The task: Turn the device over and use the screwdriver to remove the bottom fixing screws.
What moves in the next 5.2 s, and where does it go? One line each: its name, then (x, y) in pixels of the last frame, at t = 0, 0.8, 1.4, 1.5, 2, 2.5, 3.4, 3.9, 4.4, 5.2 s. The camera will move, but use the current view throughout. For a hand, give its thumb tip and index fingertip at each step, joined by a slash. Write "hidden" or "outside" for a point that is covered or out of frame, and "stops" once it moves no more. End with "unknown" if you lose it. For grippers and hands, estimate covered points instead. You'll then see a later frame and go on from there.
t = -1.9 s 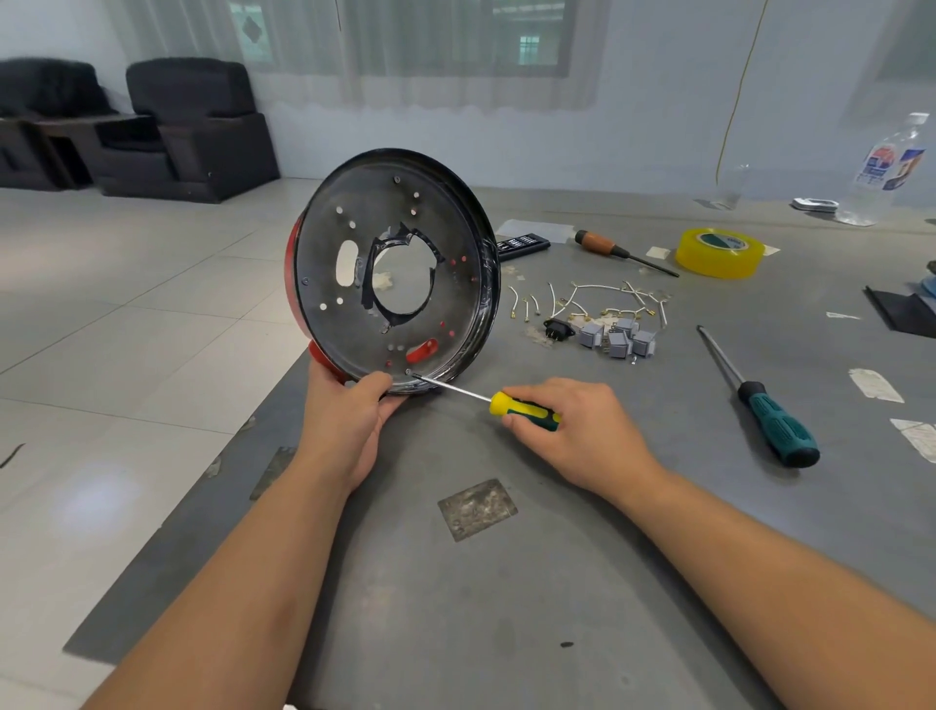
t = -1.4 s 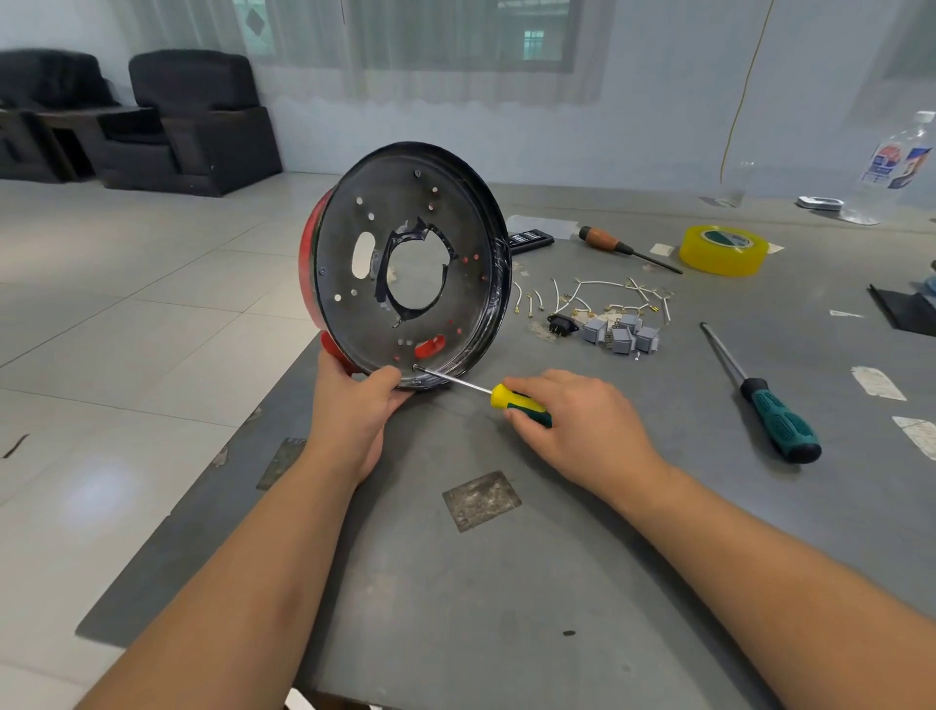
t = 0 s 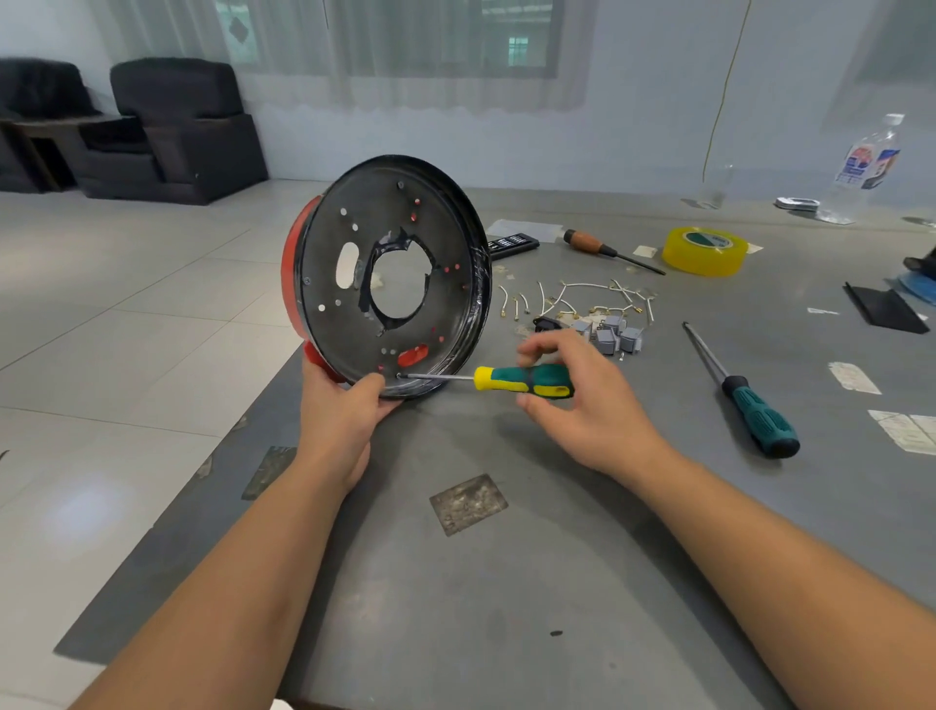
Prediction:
left hand: (384, 386)/(353, 338) (390, 384)/(354, 336) (390, 384)/(352, 335) (387, 384)/(351, 336) (388, 384)/(353, 335) (385, 384)/(351, 338) (368, 363)/(329, 341) (367, 365)/(323, 342) (367, 365)/(327, 344) (376, 363)/(333, 338)
right hand: (519, 397)/(522, 358) (542, 341)/(542, 348) (539, 379)/(537, 340) (536, 366)/(537, 341) (534, 352)/(533, 328) (524, 383)/(517, 337) (531, 379)/(528, 335) (532, 353)/(535, 327) (526, 386)/(534, 340) (537, 412)/(531, 380)

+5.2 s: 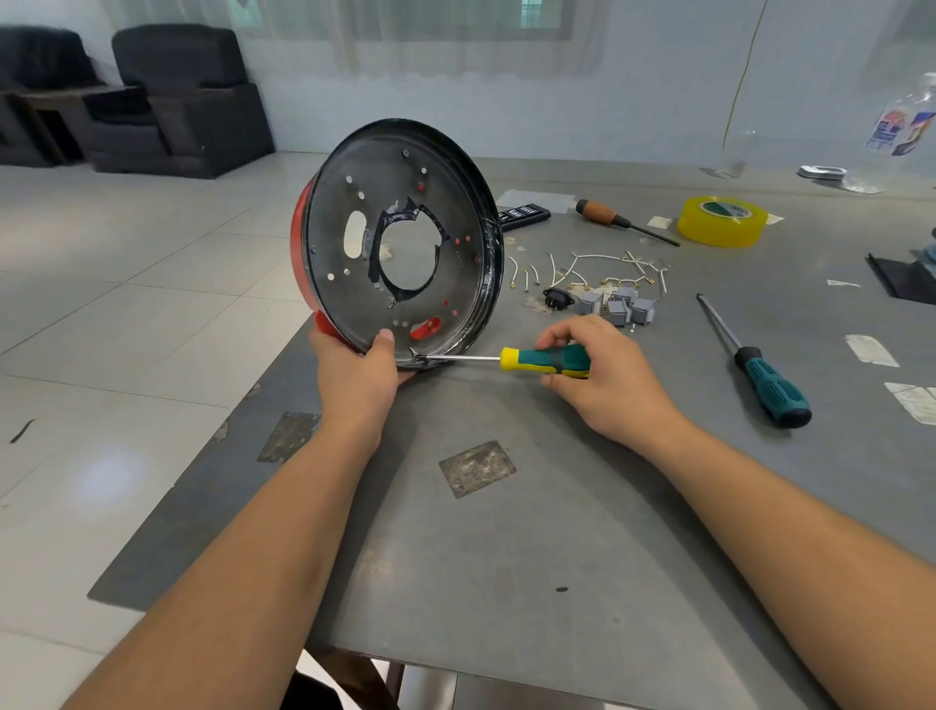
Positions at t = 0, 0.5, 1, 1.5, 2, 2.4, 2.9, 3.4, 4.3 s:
round black and red metal appliance base: (399, 244) (391, 244) (401, 246) (407, 246) (409, 246) (409, 246) (409, 248) (409, 247) (415, 226)
yellow and green screwdriver: (512, 359) (533, 357) (501, 395) stops
small silver screw: (415, 354) (408, 351) (413, 354) (418, 352) (429, 339) (439, 329) (639, 310) (637, 329) (640, 326)
left hand: (386, 332)/(342, 307) (380, 334)/(340, 310) (386, 334)/(342, 308) (390, 335)/(348, 306) (389, 334)/(349, 306) (390, 334)/(352, 303) (392, 334)/(348, 302) (393, 333)/(353, 300) (409, 311)/(386, 296)
right hand: (546, 381)/(540, 349) (566, 379)/(566, 345) (536, 405)/(523, 376) (453, 358)/(459, 357) (416, 347)/(431, 356) (451, 328)/(457, 332) (650, 313)/(644, 316) (648, 323)/(644, 322) (486, 309)/(485, 293)

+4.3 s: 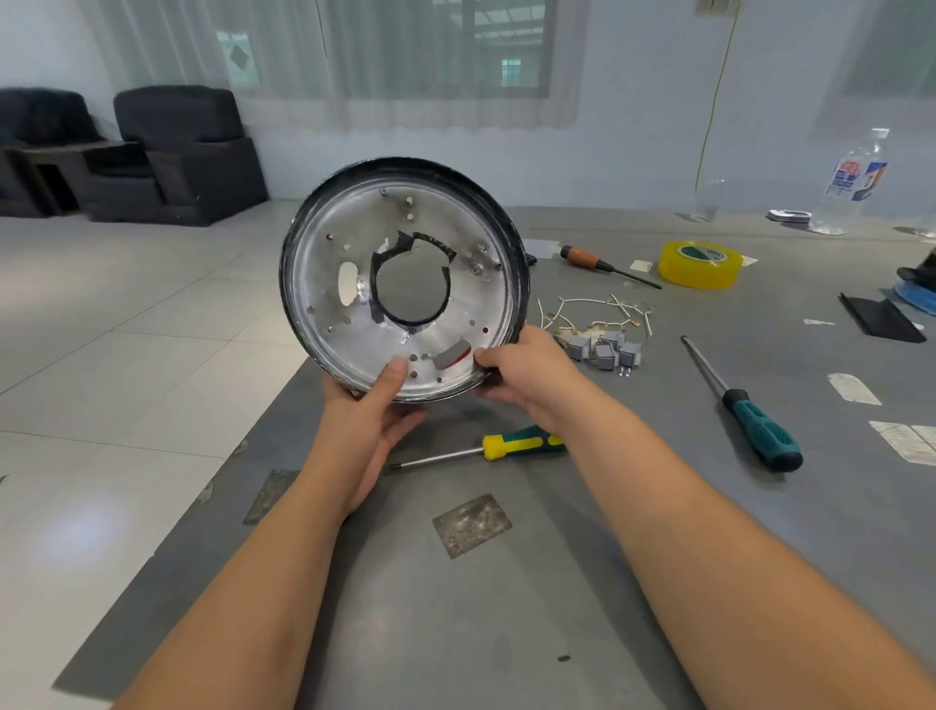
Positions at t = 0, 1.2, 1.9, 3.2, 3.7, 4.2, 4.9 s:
round black and red metal appliance base: (405, 280) (416, 299) (394, 300) (386, 299) (387, 298) (390, 303) (380, 301)
yellow and green screwdriver: (493, 447) (493, 447) (494, 445) (504, 420) (498, 420) (488, 422) (487, 415)
left hand: (400, 362)/(377, 347) (375, 367)/(373, 358) (369, 375)/(351, 362) (371, 383)/(340, 364) stops
right hand: (476, 357)/(475, 341) (491, 349)/(491, 330) (508, 438)/(503, 410) (514, 428)/(504, 407) (504, 430)/(496, 406) (506, 423)/(494, 396) (496, 419)/(507, 436)

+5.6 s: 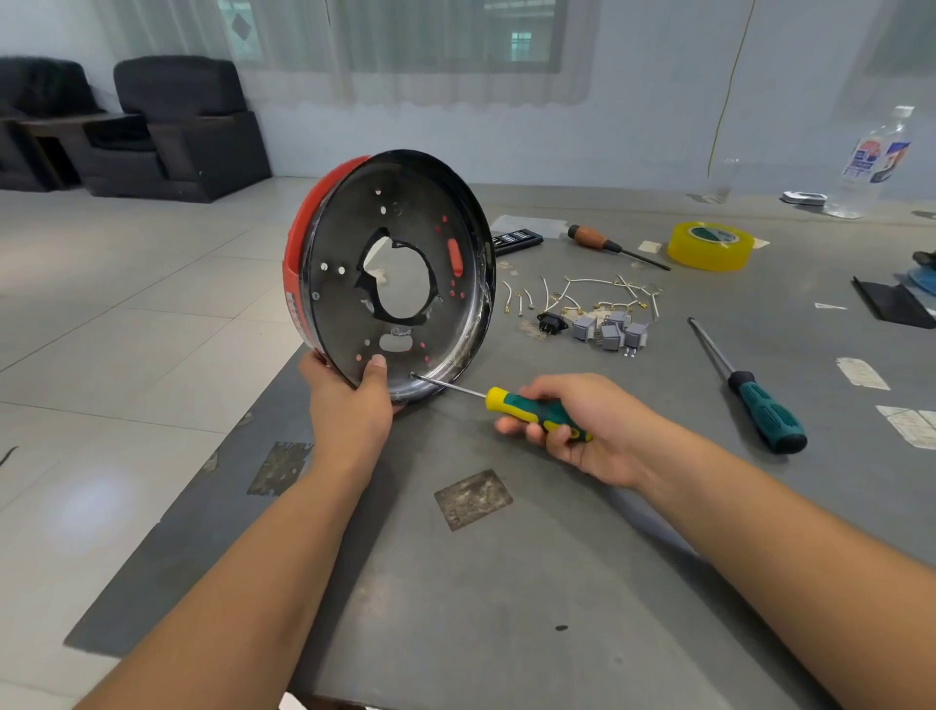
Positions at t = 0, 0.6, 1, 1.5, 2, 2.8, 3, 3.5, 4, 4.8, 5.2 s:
yellow and green screwdriver: (499, 400) (498, 392) (501, 384) (492, 367) (495, 365) (499, 364) (499, 363) (500, 364) (512, 373) (510, 405) (496, 423)
right hand: (519, 394)/(505, 411) (516, 379)/(507, 360) (550, 356)/(541, 377) (520, 369)/(539, 339) (549, 340)/(550, 335) (539, 359)/(561, 319) (550, 367)/(561, 326) (555, 372)/(537, 329) (546, 364)/(546, 357) (546, 395)/(542, 384) (535, 428)/(521, 404)

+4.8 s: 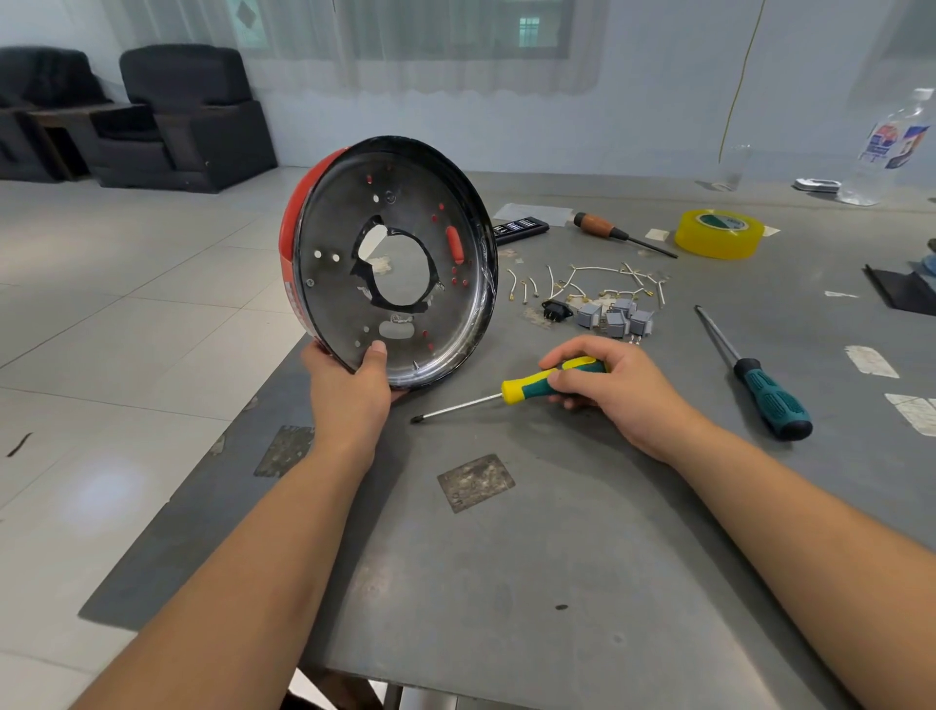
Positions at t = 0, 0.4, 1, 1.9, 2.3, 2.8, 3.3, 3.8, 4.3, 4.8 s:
round black and red metal appliance base: (390, 262) (399, 264) (409, 264) (415, 266) (416, 269) (416, 271) (419, 269) (402, 254) (406, 248) (450, 261)
yellow and green screwdriver: (513, 391) (499, 409) stops
small silver screw: (414, 366) (418, 368) (422, 368) (428, 342) (606, 306) (644, 339) stops
left hand: (377, 342)/(344, 334) (380, 342)/(348, 333) (385, 344)/(354, 331) (386, 344)/(354, 331) (387, 342)/(354, 328) (390, 341)/(356, 329) (389, 342)/(358, 327) (384, 336)/(357, 319) (408, 331)/(400, 327) (365, 298)/(377, 304)
right hand: (549, 381)/(545, 370) (538, 413)/(524, 390) (451, 369)/(454, 369) (439, 346)/(441, 349) (612, 308)/(608, 306) (652, 336)/(647, 334) (654, 338)/(644, 341) (573, 308)/(568, 315) (469, 318)/(484, 295) (526, 302)/(527, 281)

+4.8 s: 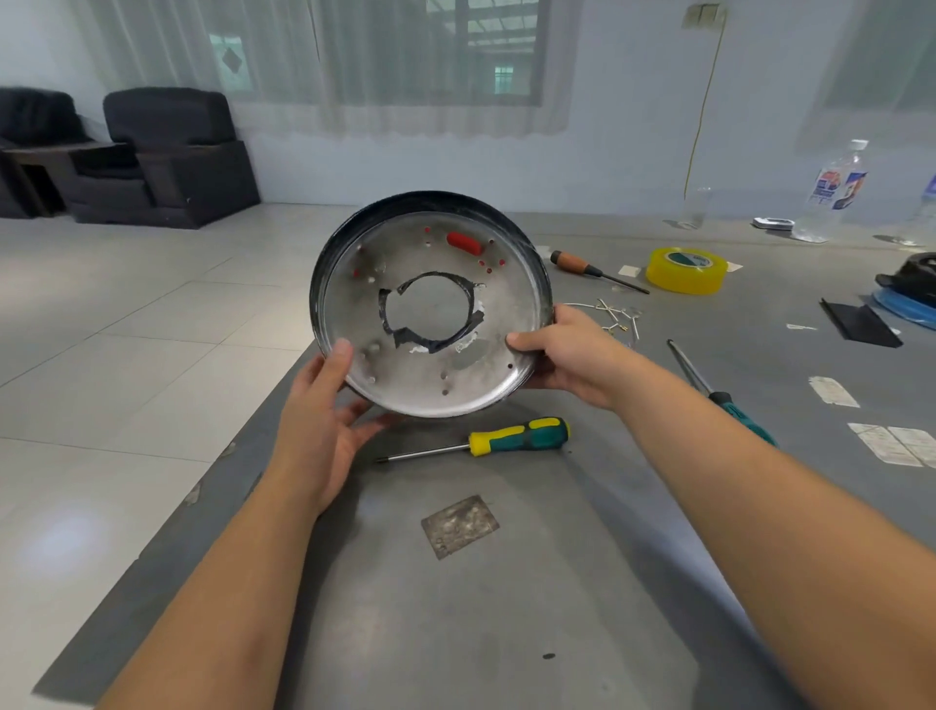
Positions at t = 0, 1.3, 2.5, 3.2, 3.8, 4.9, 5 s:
round black and red metal appliance base: (431, 303) (387, 313) (374, 308) stops
yellow and green screwdriver: (480, 444) (480, 444) (480, 423) (464, 416) (468, 421) (466, 413) (466, 413)
left hand: (347, 341)/(359, 345) (354, 385)/(345, 371) (348, 392)/(307, 367) (348, 387)/(293, 350) stops
right hand: (506, 341)/(506, 321) (506, 325)/(502, 337) (502, 434)/(500, 419) (495, 430)/(485, 402) (508, 419)/(507, 412) (483, 432)/(509, 402) (487, 408)/(506, 391)

